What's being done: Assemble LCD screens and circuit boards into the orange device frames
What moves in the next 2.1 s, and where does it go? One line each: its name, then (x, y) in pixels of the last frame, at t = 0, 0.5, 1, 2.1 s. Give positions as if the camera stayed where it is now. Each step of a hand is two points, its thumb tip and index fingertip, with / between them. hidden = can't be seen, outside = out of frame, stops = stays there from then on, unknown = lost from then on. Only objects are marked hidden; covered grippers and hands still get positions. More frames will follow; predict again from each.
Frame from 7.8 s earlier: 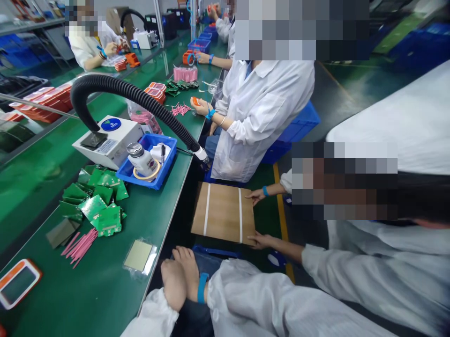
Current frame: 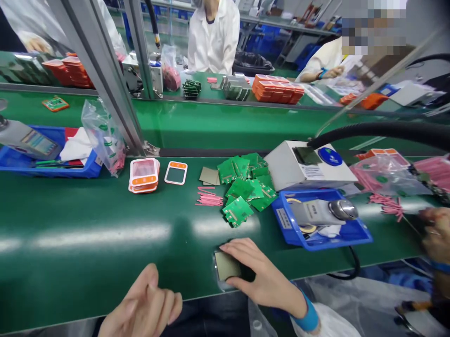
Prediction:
grey-green LCD screen: (228, 265) (220, 280) (224, 287) (240, 241)
right hand: (227, 278)/(220, 248) (223, 304)/(223, 277) (288, 300)/(225, 228) (263, 239)/(234, 226)

